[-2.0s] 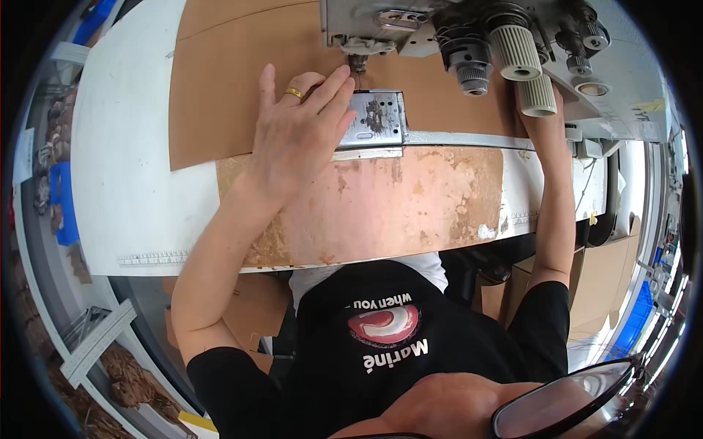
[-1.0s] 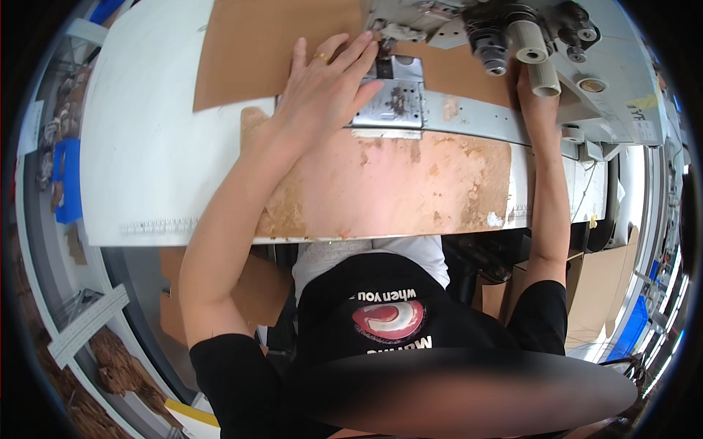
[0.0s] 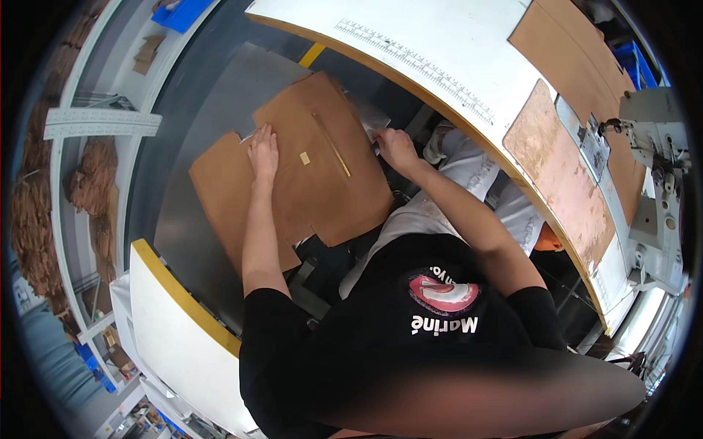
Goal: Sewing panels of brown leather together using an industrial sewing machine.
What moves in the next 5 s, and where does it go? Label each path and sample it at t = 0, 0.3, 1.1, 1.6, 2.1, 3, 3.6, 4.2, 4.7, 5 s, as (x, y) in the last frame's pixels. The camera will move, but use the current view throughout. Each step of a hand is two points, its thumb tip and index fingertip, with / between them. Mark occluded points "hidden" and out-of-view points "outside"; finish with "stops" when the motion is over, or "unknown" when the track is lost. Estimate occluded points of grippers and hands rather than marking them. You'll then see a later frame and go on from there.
brown leather panel with zipper: (288, 173) (292, 171) (568, 167) (546, 201) (551, 196) (549, 195) (547, 196) (548, 195) (543, 191) (552, 188)
left hand: (273, 134)/(267, 125) (269, 120)/(267, 117) (291, 69)/(290, 62) (584, 124)/(578, 112) (586, 128)/(579, 113) (591, 120)/(586, 107) (593, 120)/(586, 106) (589, 120)/(584, 105) (592, 122)/(598, 99) (593, 118)/(584, 103)
right hand: (376, 139)/(376, 138) (360, 151)/(366, 148) (527, 197)/(534, 189) (620, 242)/(616, 241) (629, 215)/(627, 215) (634, 207)/(634, 206) (634, 206)/(635, 206) (633, 207)/(634, 208) (632, 206)/(632, 209) (634, 220)/(639, 211)

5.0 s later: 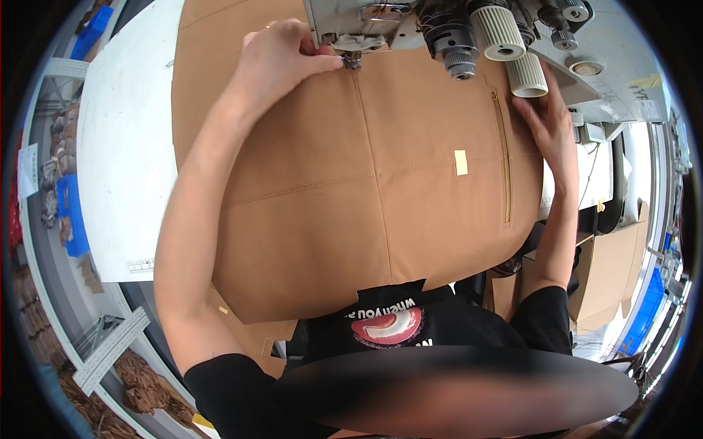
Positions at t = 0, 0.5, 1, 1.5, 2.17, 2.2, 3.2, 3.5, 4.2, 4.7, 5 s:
brown leather panel with zipper: (376, 175) (371, 172) (372, 164) (371, 155) (371, 149) (371, 148) (368, 124) (366, 115) (363, 95) (360, 83) (360, 74)
left hand: (335, 57)/(313, 54) (354, 146)/(339, 96) (360, 175)/(360, 125) (359, 175)/(362, 134) (363, 201)/(364, 146) (364, 204)/(365, 148) (363, 183)/(360, 132) (361, 178)/(359, 121) (363, 165)/(359, 111) (356, 151)/(357, 104) (358, 139)/(355, 97)
right hand: (523, 89)/(524, 67) (521, 123)/(514, 104) (524, 137)/(518, 120) (527, 126)/(520, 109) (526, 130)/(522, 113) (525, 132)/(520, 116) (526, 115)/(522, 102) (522, 124)/(518, 107) (528, 107)/(523, 96) (529, 93)/(524, 84) (528, 90)/(523, 80)

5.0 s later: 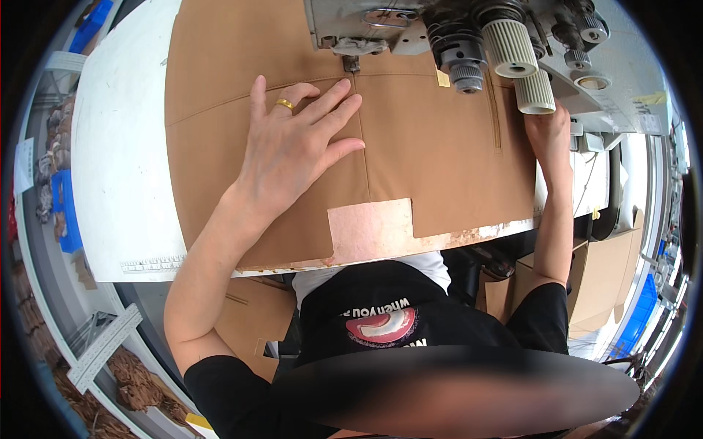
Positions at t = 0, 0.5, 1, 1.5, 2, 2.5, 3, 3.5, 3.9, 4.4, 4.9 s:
brown leather panel with zipper: (356, 77) (354, 68) (345, 61) (334, 55) (327, 55) (320, 53) (311, 51) (305, 46) (300, 42) (295, 41) (294, 35)
left hand: (352, 143)/(351, 101) (349, 140)/(350, 98) (350, 143)/(353, 102) (349, 150)/(352, 107) (346, 147)/(354, 111) (344, 148)/(350, 113) (325, 137)/(351, 111) (319, 130)/(351, 106) (321, 119)/(348, 97) (315, 113)/(345, 93) (315, 111)/(343, 90)
right hand: (527, 96)/(522, 85) (521, 101)/(516, 93) (522, 93)/(517, 84) (522, 99)/(515, 91) (523, 89)/(516, 79) (518, 110)/(513, 98) (522, 98)/(515, 89) (523, 87)/(515, 80) (521, 79)/(515, 74) (521, 86)/(514, 76) (519, 79)/(512, 70)

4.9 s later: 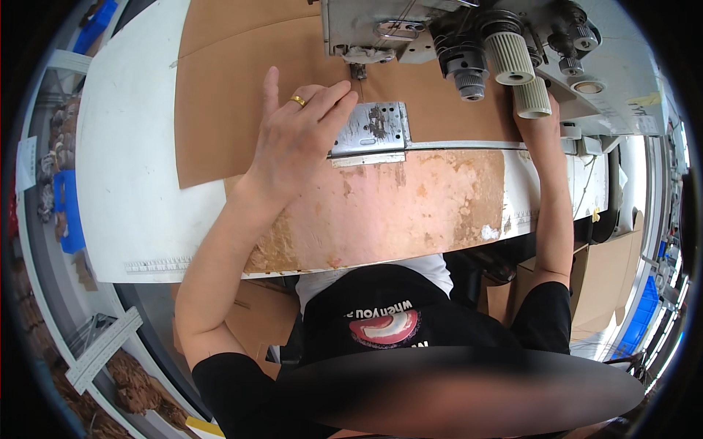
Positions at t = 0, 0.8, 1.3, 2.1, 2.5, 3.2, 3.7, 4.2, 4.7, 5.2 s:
brown leather panel with zipper: (302, 42) (298, 36) (285, 34) (242, 36) stops
brown leather panel with zipper: (258, 315) (258, 315) (258, 315) (223, 326) (231, 362) (332, 237) (374, 202) (372, 194) stops
left hand: (324, 116)/(350, 95) (346, 117)/(347, 81) (352, 106)/(340, 65) (195, 293)/(189, 289) (174, 321)/(177, 313) (315, 109)/(298, 104) (353, 83)/(328, 89) (337, 69)/(317, 71) (336, 64)/(317, 66) (337, 72)/(324, 61)
right hand: (519, 86)/(512, 77) (519, 77)/(510, 69) (520, 75)/(512, 57) (258, 289)/(259, 277) (216, 351)/(211, 346) (499, 186)/(493, 180) (520, 102)/(514, 100) (515, 97)/(522, 86) (514, 93)/(520, 87) (510, 92)/(517, 87)

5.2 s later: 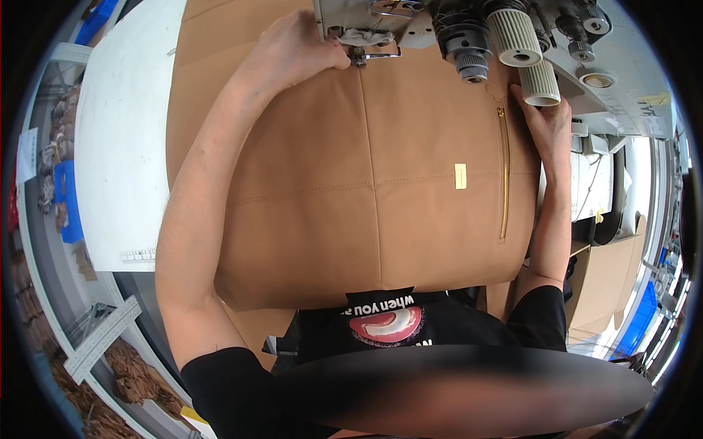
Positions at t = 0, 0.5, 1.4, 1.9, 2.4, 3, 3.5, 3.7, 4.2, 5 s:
brown leather panel with zipper: (373, 185) (375, 181) (375, 172) (373, 167) (373, 161) (370, 154) (370, 146) (371, 139) (369, 124) (366, 100)
left hand: (338, 59)/(326, 48) (338, 51)/(317, 53) (356, 132)/(346, 88) (363, 167)/(360, 118) (359, 166)/(363, 124) (351, 156)/(361, 127) (348, 149)/(359, 122) (355, 154)/(363, 126) (358, 163)/(361, 119) (361, 164)/(359, 114)
right hand: (517, 86)/(524, 81) (518, 83)/(529, 79) (524, 124)/(519, 107) (524, 148)/(520, 134) (524, 149)/(521, 134) (525, 150)/(522, 134) (527, 147)/(523, 130) (529, 142)/(524, 126) (529, 131)/(525, 115) (531, 110)/(525, 97)

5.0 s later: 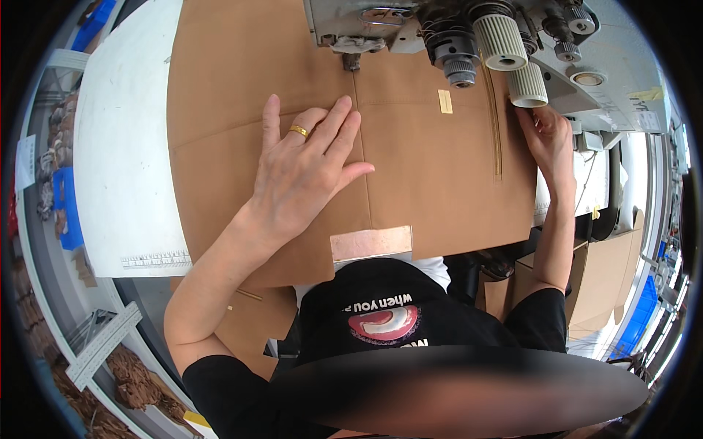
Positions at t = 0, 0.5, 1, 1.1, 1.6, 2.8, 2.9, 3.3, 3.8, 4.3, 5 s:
brown leather panel with zipper: (359, 104) (359, 90) (357, 75) (356, 72) (354, 63) (329, 57) (330, 57) (319, 55) (313, 51) (305, 47) (297, 39)
left hand: (355, 167)/(352, 118) (356, 153)/(352, 109) (358, 149)/(352, 101) (358, 147)/(355, 102) (360, 142)/(356, 102) (347, 148)/(352, 109) (348, 149)/(352, 109) (344, 143)/(350, 108) (345, 137)/(353, 101) (328, 131)/(350, 107) (346, 124)/(348, 94)
right hand: (523, 109)/(517, 96) (523, 97)/(517, 87) (523, 82)/(517, 76) (522, 79)/(516, 73) (522, 69)/(514, 61) (520, 108)/(516, 97) (520, 108)/(516, 97) (523, 102)/(520, 92) (524, 101)/(518, 94) (523, 88)/(515, 82) (521, 72)/(514, 68)

